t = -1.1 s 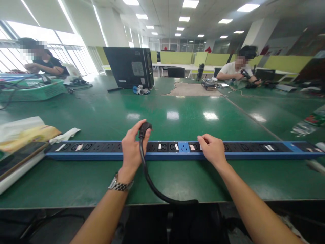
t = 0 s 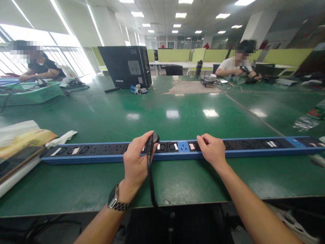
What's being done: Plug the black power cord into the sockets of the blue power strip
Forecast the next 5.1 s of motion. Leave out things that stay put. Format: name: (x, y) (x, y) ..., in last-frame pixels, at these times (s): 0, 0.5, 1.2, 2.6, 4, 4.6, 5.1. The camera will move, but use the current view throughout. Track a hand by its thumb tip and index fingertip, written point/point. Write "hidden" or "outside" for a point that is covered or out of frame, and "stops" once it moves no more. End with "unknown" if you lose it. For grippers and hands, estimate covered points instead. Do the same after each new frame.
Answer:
black power cord with plug: (153, 140) (184, 145) (184, 146) (219, 142) (262, 141) (256, 125) (219, 141)
left hand: (158, 145)/(157, 133) (184, 147)/(185, 138) (185, 151)/(183, 137) (187, 156)/(180, 139) stops
right hand: (199, 136)/(200, 143) (199, 136)/(200, 143) (196, 136)/(196, 142) (219, 144)/(214, 139) (262, 142)/(257, 138) (262, 127)/(257, 122) (219, 141)/(215, 140)

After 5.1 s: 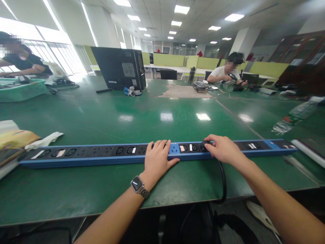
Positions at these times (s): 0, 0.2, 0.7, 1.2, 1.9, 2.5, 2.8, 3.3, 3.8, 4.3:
black power cord with plug: (207, 144) (205, 146) (191, 134) (177, 145) (175, 147) (174, 149) (174, 149) (177, 150) (142, 132) (140, 149)
left hand: (178, 159)/(171, 142) (178, 159)/(171, 142) (177, 159)/(171, 142) (177, 159)/(172, 143) (176, 158)/(171, 143) (172, 155)/(171, 142) (171, 155)/(171, 142) (176, 152)/(178, 141) (148, 133)/(146, 124) (144, 151)/(144, 143)
right hand: (206, 144)/(204, 143) (205, 146)/(204, 144) (193, 131)/(193, 130) (175, 143)/(174, 143) (174, 144)/(174, 144) (173, 148)/(174, 146) (174, 149)/(174, 146) (185, 135)/(184, 142) (185, 138)/(186, 146) (184, 139)/(186, 146)

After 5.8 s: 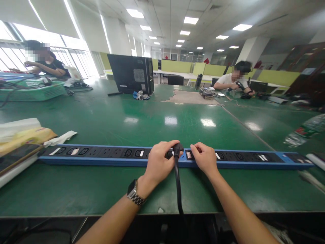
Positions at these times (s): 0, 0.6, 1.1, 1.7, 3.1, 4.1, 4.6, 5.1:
black power cord with plug: (177, 149) (182, 152) (181, 154) (207, 136) (246, 145) (253, 151) (278, 153) (279, 154)
left hand: (179, 152)/(178, 143) (181, 155)/(183, 148) (178, 161)/(175, 146) (181, 164)/(176, 146) stops
right hand: (192, 144)/(192, 151) (191, 144)/(192, 151) (183, 147)/(185, 147) (206, 136)/(204, 133) (245, 144)/(242, 143) (253, 150)/(253, 148) (281, 151)/(282, 154) (277, 152)/(282, 156)

